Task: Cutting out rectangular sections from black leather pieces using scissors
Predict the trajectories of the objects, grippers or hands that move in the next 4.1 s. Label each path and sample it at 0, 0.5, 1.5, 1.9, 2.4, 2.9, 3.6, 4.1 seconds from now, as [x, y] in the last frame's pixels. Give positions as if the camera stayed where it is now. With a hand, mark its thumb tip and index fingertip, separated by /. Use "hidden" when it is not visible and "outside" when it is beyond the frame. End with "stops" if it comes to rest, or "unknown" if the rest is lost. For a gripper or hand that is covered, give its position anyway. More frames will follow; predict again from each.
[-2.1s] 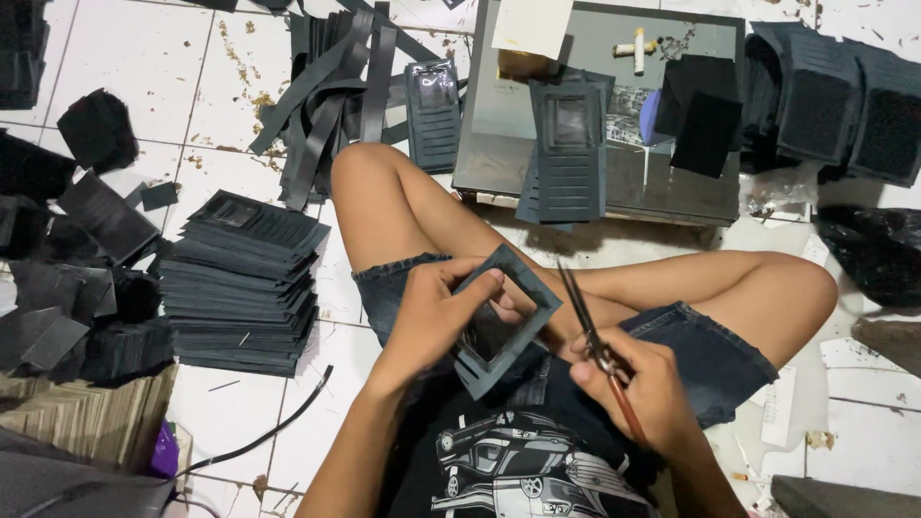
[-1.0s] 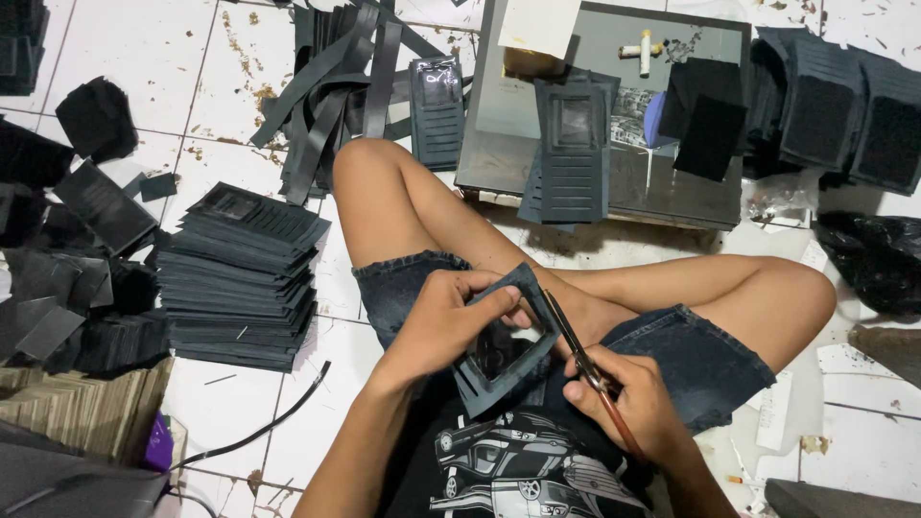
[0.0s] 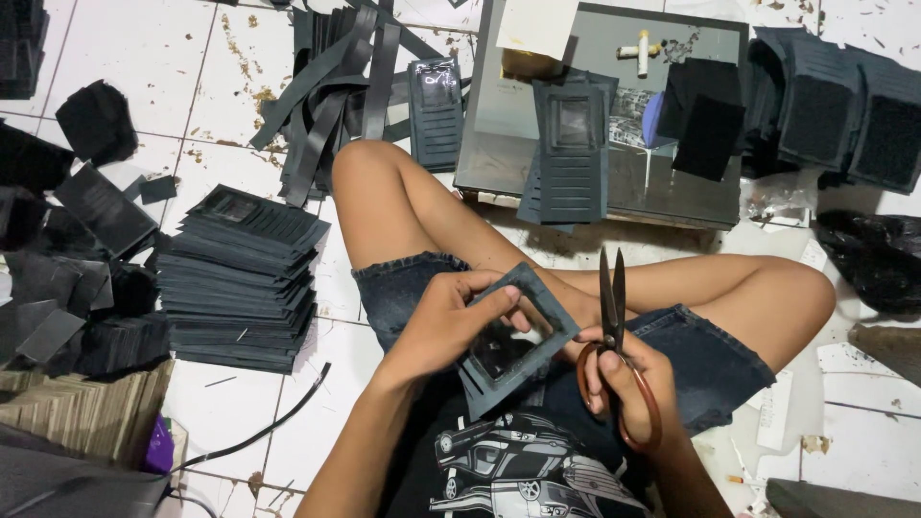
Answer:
scissors with copper handles: [614, 345] [619, 314] [599, 351] [594, 344] [596, 341] [597, 345] [605, 347] [625, 329]
black leather wallet panel with window: [515, 340] [553, 299] [522, 320] [525, 332] [520, 340] [520, 342] [525, 336] [533, 322]
left hand: [514, 295]/[529, 309] [552, 310]/[543, 261] [512, 279]/[538, 288] [513, 281]/[534, 306] [511, 283]/[531, 305] [513, 284]/[533, 305] [510, 279]/[535, 300] [516, 264]/[535, 280]
right hand: [605, 355]/[579, 336] [593, 312]/[583, 312] [581, 358]/[599, 349] [590, 344]/[601, 339] [596, 345]/[606, 330] [595, 344]/[606, 330] [588, 349]/[603, 350] [612, 334]/[590, 310]

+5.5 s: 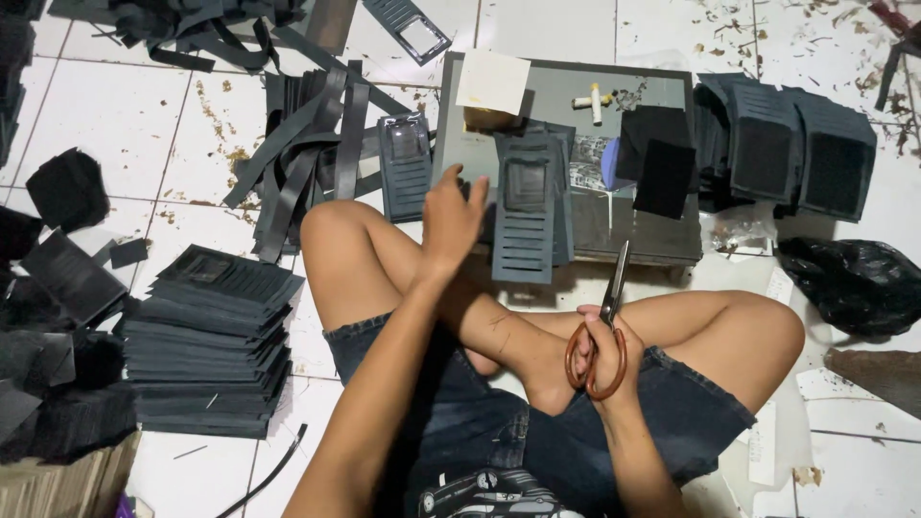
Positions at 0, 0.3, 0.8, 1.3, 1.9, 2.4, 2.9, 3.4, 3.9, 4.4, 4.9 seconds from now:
scissors with copper handles: [606, 319] [602, 317] [608, 317] [599, 328] [574, 369] [604, 363] [669, 374] [600, 407] [588, 391] [596, 389] [575, 409]
black leather wallet panel with window: [406, 167] [406, 167] [413, 164] [401, 202] [474, 442] [474, 381] [523, 348] [475, 340] [508, 350] [505, 385] [469, 421]
left hand: [481, 179]/[461, 169] [416, 191]/[393, 183] [397, 190]/[388, 180] [399, 213]/[396, 192] [407, 389]/[411, 382] [372, 323]/[411, 297] [467, 369]/[519, 371] [447, 350]/[465, 382] [477, 372]/[502, 395] [481, 369]/[497, 368] [462, 360]/[490, 382]
right hand: [594, 316]/[583, 306] [589, 314]/[579, 305] [596, 315]/[583, 309] [586, 328]/[573, 317] [556, 389]/[537, 348] [563, 381]/[573, 321] [596, 375]/[646, 325] [573, 421]/[560, 390] [569, 401]/[558, 413] [587, 390]/[560, 391] [583, 413]/[582, 392]

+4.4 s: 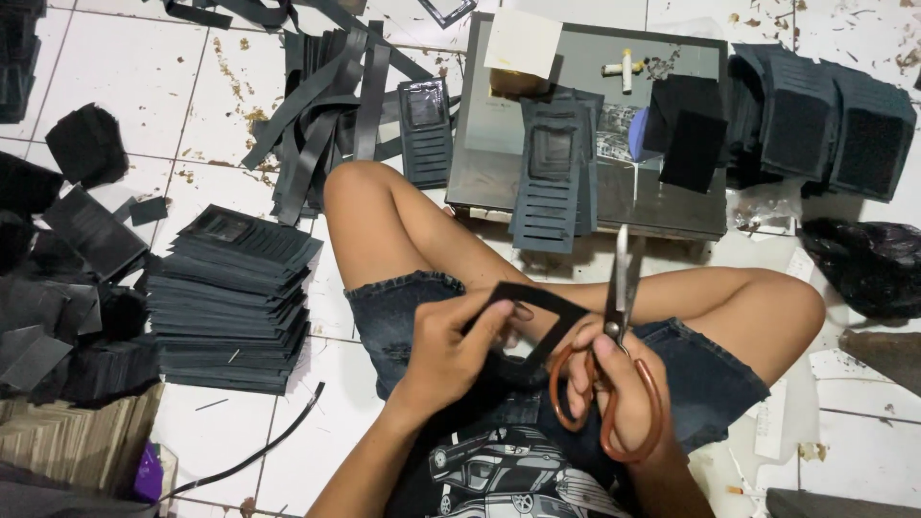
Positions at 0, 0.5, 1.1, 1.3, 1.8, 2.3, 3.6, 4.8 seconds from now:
scissors with copper handles: [614, 340] [591, 360] [602, 362] [600, 361] [595, 363] [595, 370] [581, 367] [578, 369]
black leather wallet panel with window: [527, 331] [492, 360] [496, 365] [497, 365] [495, 372] [488, 377] stops
left hand: [506, 310]/[521, 311] [488, 302]/[513, 326] [495, 306]/[517, 329] [494, 307]/[515, 332] [505, 320]/[524, 335] [500, 321]/[518, 344] [494, 304]/[509, 330] [493, 304]/[517, 326]
right hand: [605, 340]/[578, 342] [599, 365]/[599, 344] [606, 366]/[606, 347] [605, 368]/[604, 345] [594, 374]/[597, 350] [606, 375]/[600, 348] [585, 369]/[584, 350] [571, 370]/[570, 357]

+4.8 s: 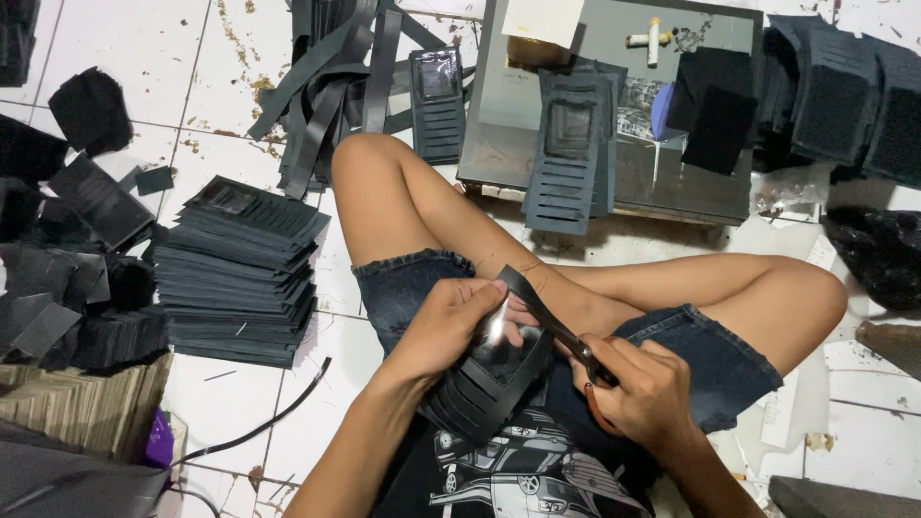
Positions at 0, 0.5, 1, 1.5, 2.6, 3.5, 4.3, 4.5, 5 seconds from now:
scissors with copper handles: [586, 355] [585, 353] [584, 352] [603, 336] [619, 352] [576, 358] [575, 353] [603, 334] [606, 346]
black leather wallet panel with window: [489, 363] [489, 362] [488, 362] [506, 356] [519, 333] [533, 309] [529, 308] [526, 308] [523, 313]
left hand: [501, 288]/[524, 311] [502, 286]/[524, 310] [503, 289]/[524, 310] [515, 288]/[540, 311] [491, 268]/[533, 294] [485, 277]/[530, 272] [477, 274]/[526, 269] [475, 274]/[522, 267] [472, 270]/[518, 266]
right hand: [579, 357]/[579, 344] [581, 357]/[580, 344] [585, 357]/[584, 345] [593, 334]/[575, 330] [591, 366]/[590, 346] [560, 372]/[548, 371] [558, 355]/[546, 369] [593, 330]/[570, 341] [583, 355]/[573, 341]

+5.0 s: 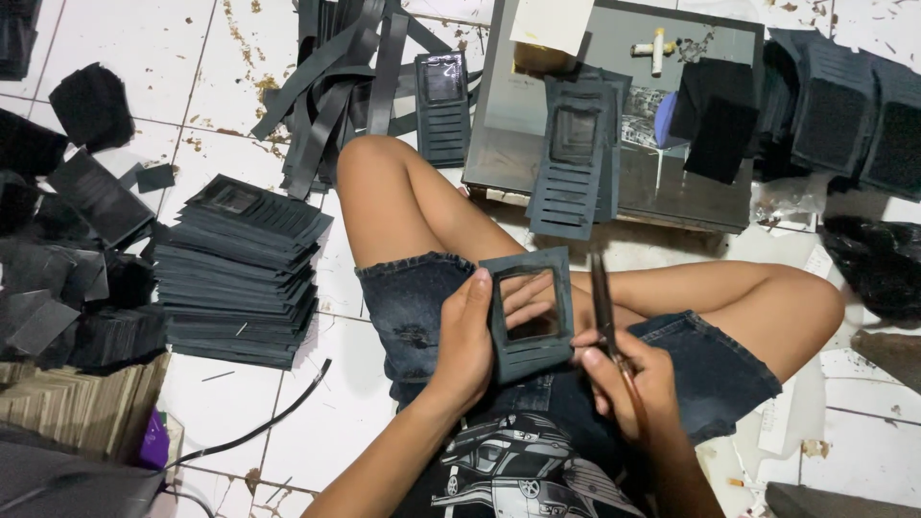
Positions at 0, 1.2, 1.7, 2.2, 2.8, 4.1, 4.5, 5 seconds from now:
scissors with copper handles: [610, 350] [625, 309] [640, 299] [623, 305] [633, 285] [638, 293] [628, 292] [622, 300]
black leather wallet panel with window: [530, 315] [551, 327] [549, 323] [575, 304] [580, 148] stops
black leather wallet panel with window: [443, 109] [443, 109] [443, 109] [443, 109] [443, 109] [442, 103] [483, 160] [555, 311]
left hand: [481, 272]/[526, 269] [510, 277]/[541, 280] [502, 274]/[533, 272] [550, 300]/[547, 280] [527, 122]/[507, 119] [421, 117]/[418, 106] [436, 194]/[437, 173] [510, 304]/[521, 273]
right hand: [587, 358]/[578, 345] [598, 310]/[594, 295] [618, 298]/[610, 285] [601, 306]/[599, 315] [618, 279]/[610, 275] [624, 293]/[615, 286] [625, 291]/[596, 275] [584, 310]/[577, 301]

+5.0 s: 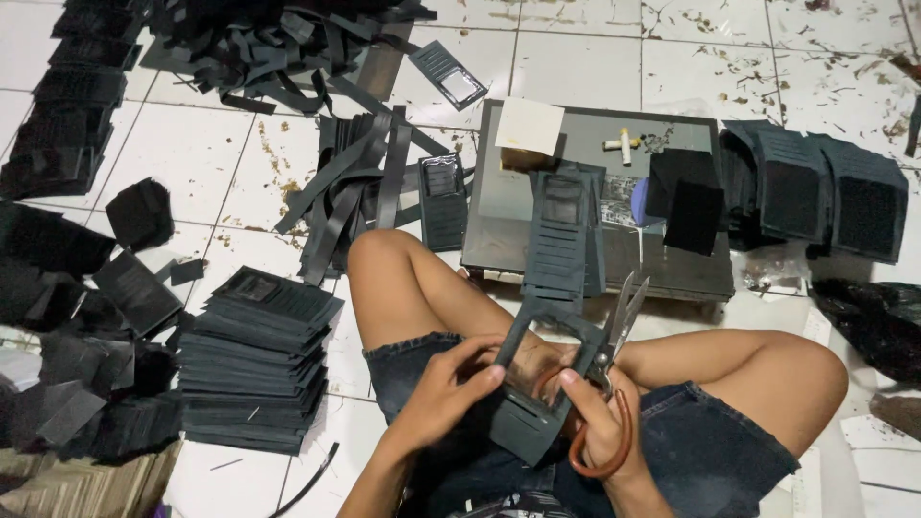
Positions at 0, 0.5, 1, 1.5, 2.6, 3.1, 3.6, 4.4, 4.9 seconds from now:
scissors with copper handles: [604, 368] [573, 420] [568, 420] [567, 421] [568, 416] [576, 430] [563, 425] [559, 424] [572, 431]
black leather wallet panel with window: [540, 381] [496, 360] [505, 374] [502, 375] [509, 384] [492, 386] [505, 384] [503, 385] [495, 394]
left hand: [498, 376]/[509, 347] [486, 322]/[503, 320] [497, 339]/[513, 326] [493, 340]/[507, 325] [500, 350]/[518, 341] [489, 340]/[511, 341] [499, 351]/[514, 345] [498, 351]/[515, 345] [496, 355]/[513, 356]
right hand: [571, 380]/[564, 371] [563, 430]/[541, 418] [559, 428]/[539, 428] [560, 434]/[541, 437] [553, 426]/[545, 437] [570, 445]/[554, 447] [548, 438]/[541, 440] [542, 429]/[540, 450] [562, 446]/[551, 447]

